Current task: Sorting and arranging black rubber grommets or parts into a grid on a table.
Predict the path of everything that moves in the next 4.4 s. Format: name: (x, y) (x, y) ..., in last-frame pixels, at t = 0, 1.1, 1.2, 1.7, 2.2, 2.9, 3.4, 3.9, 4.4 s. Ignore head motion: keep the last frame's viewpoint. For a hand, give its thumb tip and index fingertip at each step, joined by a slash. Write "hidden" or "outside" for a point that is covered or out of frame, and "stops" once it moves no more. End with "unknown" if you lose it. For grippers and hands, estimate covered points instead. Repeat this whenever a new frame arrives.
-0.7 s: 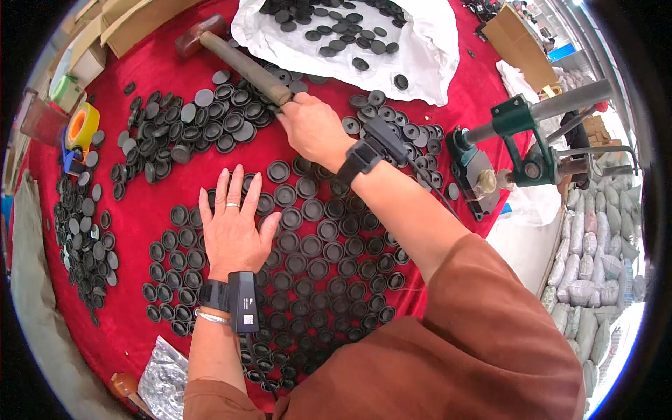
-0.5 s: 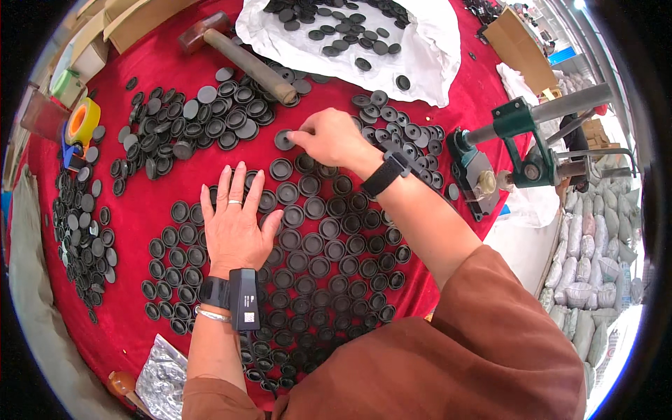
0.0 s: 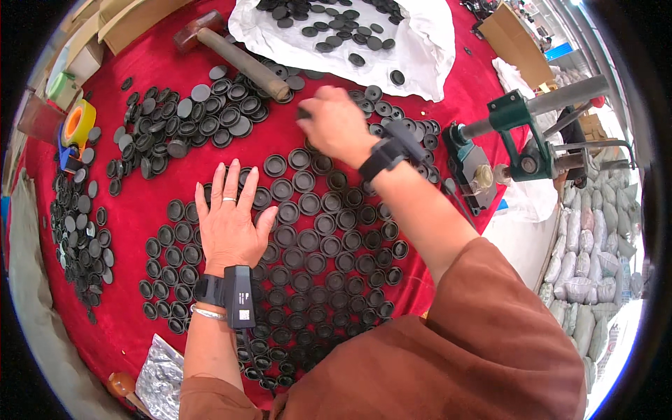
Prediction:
black round rubber grommet: hidden (270, 130) (285, 143) hidden hidden (276, 151) (274, 148) (273, 145) (271, 142)
black round rubber grommet: hidden (232, 147) (232, 147) (232, 147) (232, 147) (232, 147) (232, 147) (232, 147) (216, 153)
black round rubber grommet: hidden hidden hidden hidden (227, 113) (227, 113) (227, 113) (227, 113) (283, 128)
right hand: (303, 123)/(305, 108) (268, 124)/(276, 125) (286, 131)/(292, 134) (260, 148)/(271, 137) (245, 149)/(241, 136) (274, 152)/(270, 140) (269, 121)/(258, 106) (255, 126)/(239, 110) (308, 137)/(292, 122)

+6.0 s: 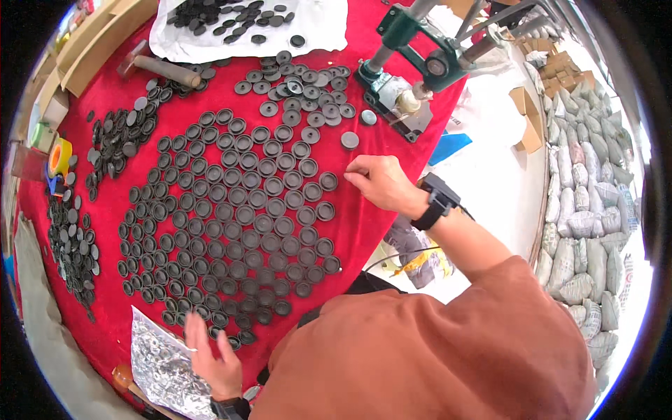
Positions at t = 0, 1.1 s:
left hand: (217, 334)/(197, 316) (226, 350)/(205, 352)
right hand: (347, 179)/(350, 173) (314, 283)/(312, 250)

